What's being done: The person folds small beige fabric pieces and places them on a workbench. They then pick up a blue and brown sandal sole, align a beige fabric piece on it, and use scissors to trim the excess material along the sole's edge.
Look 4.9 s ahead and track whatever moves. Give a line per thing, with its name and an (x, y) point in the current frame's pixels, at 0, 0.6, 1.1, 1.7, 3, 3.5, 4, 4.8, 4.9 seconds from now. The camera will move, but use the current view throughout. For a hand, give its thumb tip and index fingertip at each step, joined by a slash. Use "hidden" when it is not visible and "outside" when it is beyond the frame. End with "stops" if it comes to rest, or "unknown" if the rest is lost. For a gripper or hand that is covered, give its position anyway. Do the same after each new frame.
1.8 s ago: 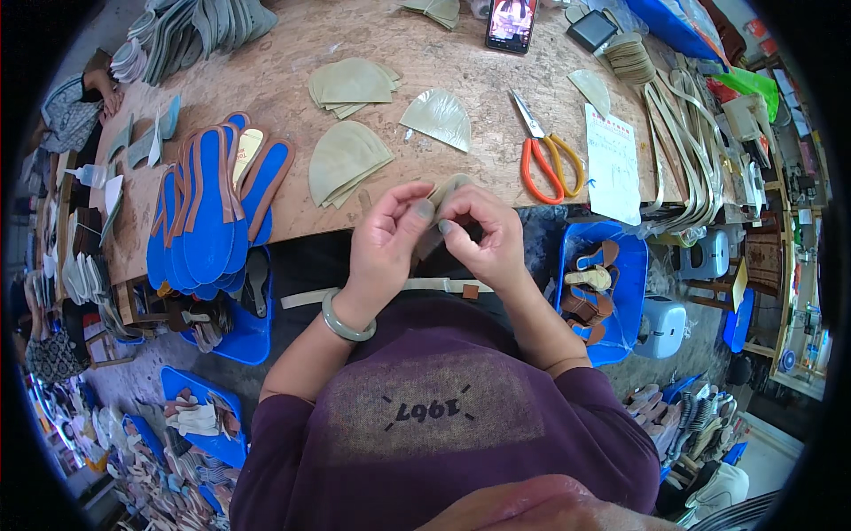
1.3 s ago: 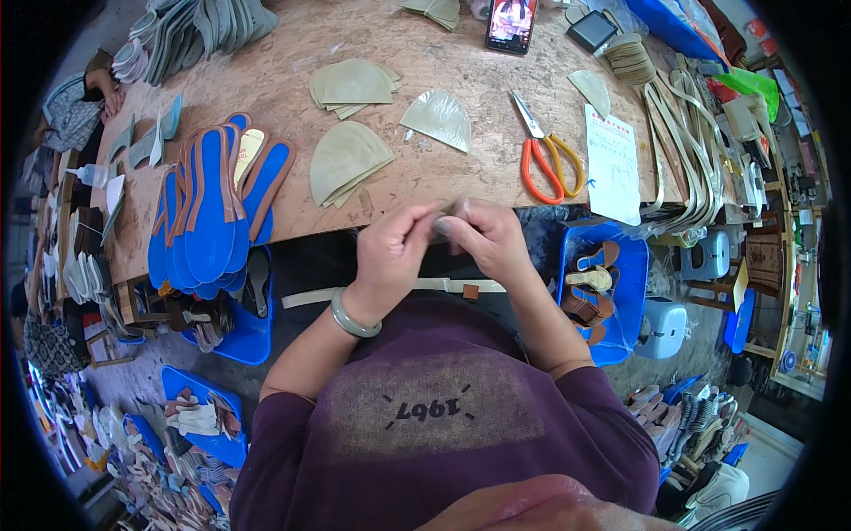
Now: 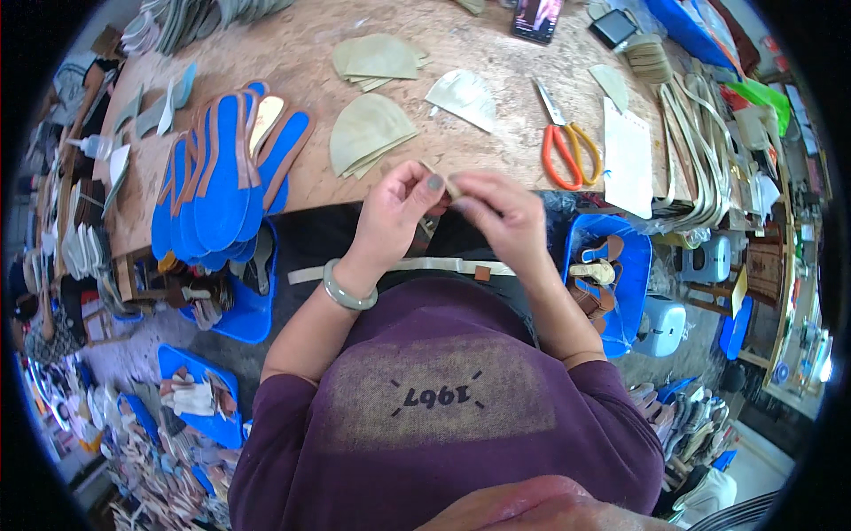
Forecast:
beige half-round piece with brown back: (439, 192) (456, 200) (451, 206) (452, 200) (436, 198) (440, 200) (439, 195) (447, 193) (449, 191)
beige half-round piece with brown back: (443, 190) (461, 202) (455, 204) (457, 199) (441, 198) (445, 197) (445, 191) (456, 193) (461, 183)
left hand: (439, 177)/(443, 184) (460, 195)/(455, 188) (448, 192)/(450, 192) (449, 200)/(450, 179) (446, 201)/(436, 172) (447, 204)/(446, 182) (441, 203)/(438, 183) (441, 207)/(435, 167) (447, 208)/(439, 167)
right hand: (460, 198)/(461, 178) (472, 208)/(469, 201) (456, 211)/(456, 203) (461, 209)/(467, 197) (463, 211)/(455, 201) (461, 206)/(452, 204) (460, 208)/(457, 206) (463, 200)/(467, 181) (456, 205)/(460, 184)

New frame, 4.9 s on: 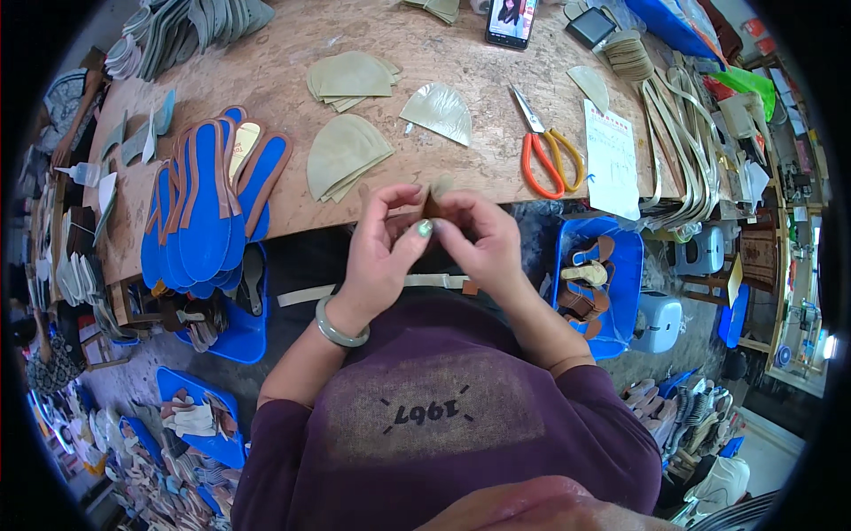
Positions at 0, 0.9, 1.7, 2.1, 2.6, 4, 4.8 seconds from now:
beige half-round piece with brown back: (428, 210) (399, 204) (371, 215) (353, 84) stops
beige half-round piece with brown back: (439, 202) (452, 131) (344, 152) stops
beige half-round piece with brown back: (437, 113) (437, 113) (437, 113) (437, 113) (430, 104) hidden (433, 212)
left hand: (424, 229)/(415, 188) (396, 213)/(417, 211) (350, 215)/(378, 225) (426, 269)/(449, 256) (464, 477)/(482, 487) (444, 221)/(463, 168) (409, 189)/(436, 184)
right hand: (434, 224)/(437, 203) (470, 115)/(462, 103) (372, 207)/(343, 188) (343, 63)/(343, 51) (441, 133)/(449, 112) (467, 213)/(456, 210) (471, 229)/(456, 224)

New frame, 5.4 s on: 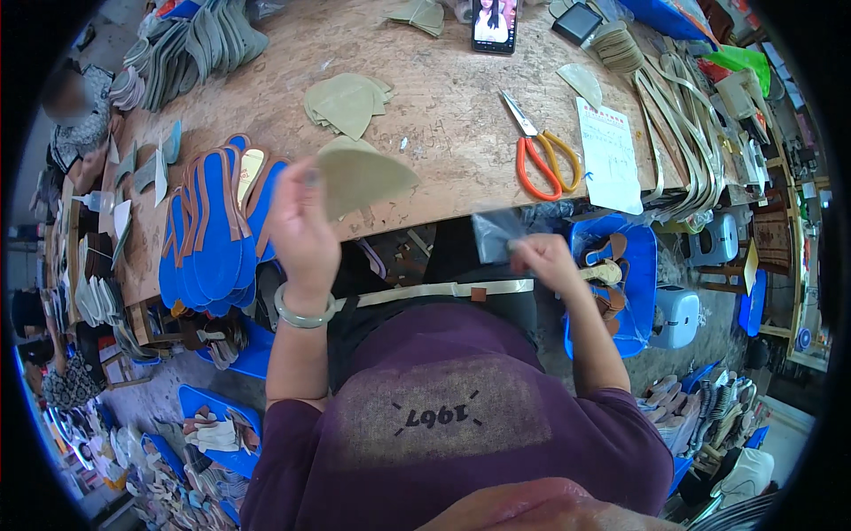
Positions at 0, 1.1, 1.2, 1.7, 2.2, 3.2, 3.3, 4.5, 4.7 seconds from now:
beige half-round piece with brown back: (359, 178) (437, 216) (445, 209) (447, 213) (439, 231) (444, 229) (447, 226) (447, 231) (436, 233)
beige half-round piece with brown back: (359, 178) (440, 215) (447, 208) (448, 210) (441, 230) (445, 226) (448, 223) (448, 228) (437, 231)
left hand: (319, 174)/(327, 162) (429, 237)/(438, 209) (428, 235)/(439, 206) (432, 237)/(442, 208) (417, 224)/(424, 222) (437, 243)/(444, 218) (438, 243)/(443, 220) (434, 235)/(436, 220) (418, 226)/(425, 218)
right hand: (513, 247)/(520, 264) (448, 225)/(440, 221) (449, 225)/(441, 220) (455, 230)/(448, 221) (448, 245)/(446, 240) (454, 235)/(450, 229) (454, 237)/(451, 230) (451, 243)/(449, 240) (448, 248)/(445, 245)

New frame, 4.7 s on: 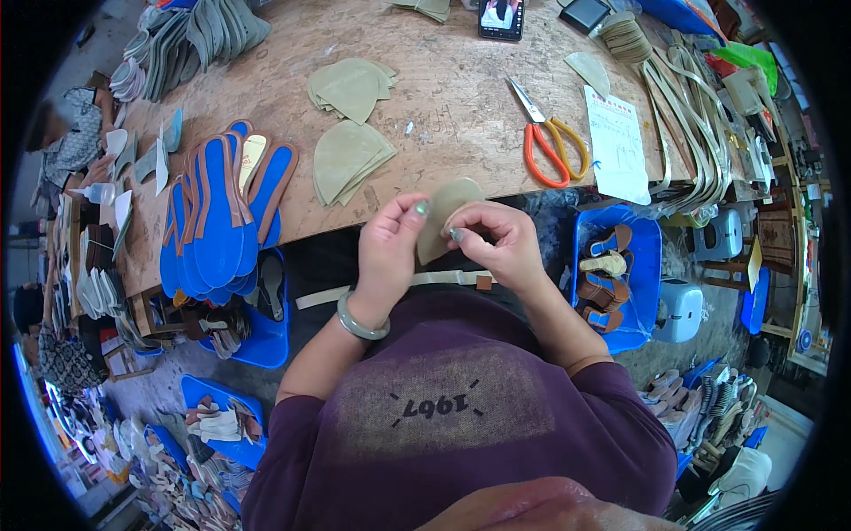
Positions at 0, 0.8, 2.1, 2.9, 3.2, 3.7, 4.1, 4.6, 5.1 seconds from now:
beige half-round piece with brown back: (445, 216) (494, 190) (484, 222) (416, 203) (412, 197) (406, 182) (434, 222) (409, 186) (435, 214)
beige half-round piece with brown back: (444, 216) (493, 190) (483, 222) (416, 203) (412, 197) (406, 182) (433, 222) (406, 186) (433, 214)
left hand: (425, 211)/(432, 204) (476, 218)/(490, 196) (470, 221)/(476, 211) (386, 161)/(419, 164) (379, 156)/(410, 156) (381, 158)/(390, 154) (437, 206)/(431, 189) (443, 212)/(431, 206) (434, 224)/(443, 223)
right hand: (456, 235)/(453, 231) (498, 213)/(490, 206) (489, 222)/(497, 233) (475, 246)/(498, 253) (488, 262)/(512, 271) (541, 225)/(552, 223) (462, 228)/(453, 196) (455, 228)/(447, 198) (457, 232)/(449, 210)

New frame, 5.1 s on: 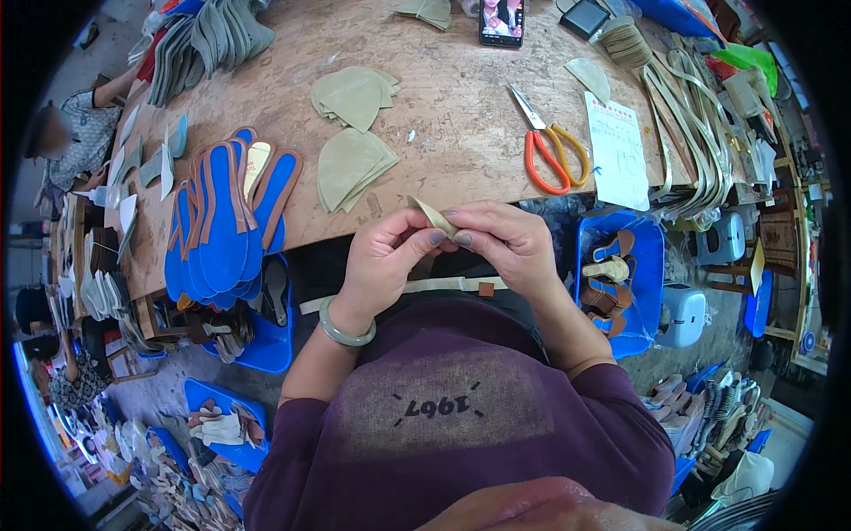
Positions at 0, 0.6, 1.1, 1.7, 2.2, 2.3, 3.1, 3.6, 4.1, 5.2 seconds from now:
beige half-round piece with brown back: (436, 222) (428, 221) (427, 216) (436, 232) (439, 219) (450, 224) (420, 227) (459, 217) (430, 209) (439, 200)
beige half-round piece with brown back: (435, 222) (425, 222) (424, 217) (432, 233) (434, 220) (446, 225) (411, 231) (452, 219) (424, 212) (431, 202)
left hand: (435, 231)/(444, 230) (431, 238)/(438, 232) (436, 220)/(429, 216) (432, 214)/(434, 206) (422, 214)/(429, 200) (422, 214)/(429, 200) (396, 201)/(393, 192) (437, 239)/(436, 224) (437, 240)/(424, 217) (430, 219)/(432, 192)
right hand: (458, 239)/(450, 218) (453, 235)/(446, 218) (456, 227)/(446, 216) (451, 218)/(441, 215) (452, 214)/(453, 191) (452, 214)/(456, 183) (446, 231)/(436, 215) (467, 230)/(448, 188) (448, 226)/(449, 211) (448, 212)/(448, 203)

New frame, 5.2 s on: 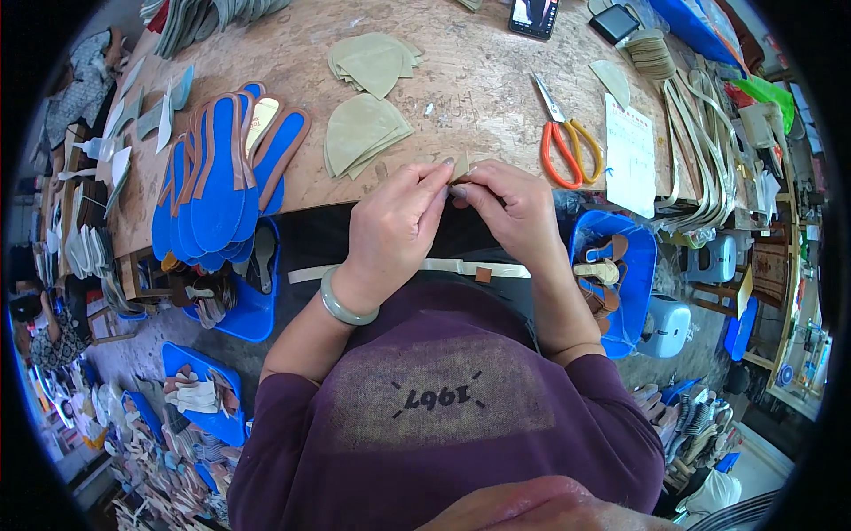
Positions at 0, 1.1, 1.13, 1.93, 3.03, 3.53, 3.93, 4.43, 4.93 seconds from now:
beige half-round piece with brown back: (456, 175) (424, 179) (426, 167) (361, 140) stops
beige half-round piece with brown back: (453, 175) (395, 173) (389, 171) (353, 219) (350, 54) (325, 69) (325, 69) (387, 46) (393, 43)
blue sandal sole with brown trim: (219, 174) (219, 174) (219, 174) (219, 174) (219, 174) (221, 185) (337, 54) (498, 91) (532, 106)
left hand: (443, 194)/(450, 167) (389, 164)/(403, 152) (380, 160)/(393, 148) (376, 199)/(395, 192) (367, 205)/(374, 193) (343, 213)/(348, 201) (331, 177)/(330, 158) (373, 47)/(352, 38) (377, 34)/(367, 19)
right hand: (462, 190)/(463, 181) (443, 160)/(437, 156) (444, 155)/(437, 152) (383, 208)/(363, 196) (380, 71)/(380, 22) (275, 144)/(224, 149) (359, 20)/outside (510, 136)/(520, 107) (529, 139)/(511, 107)

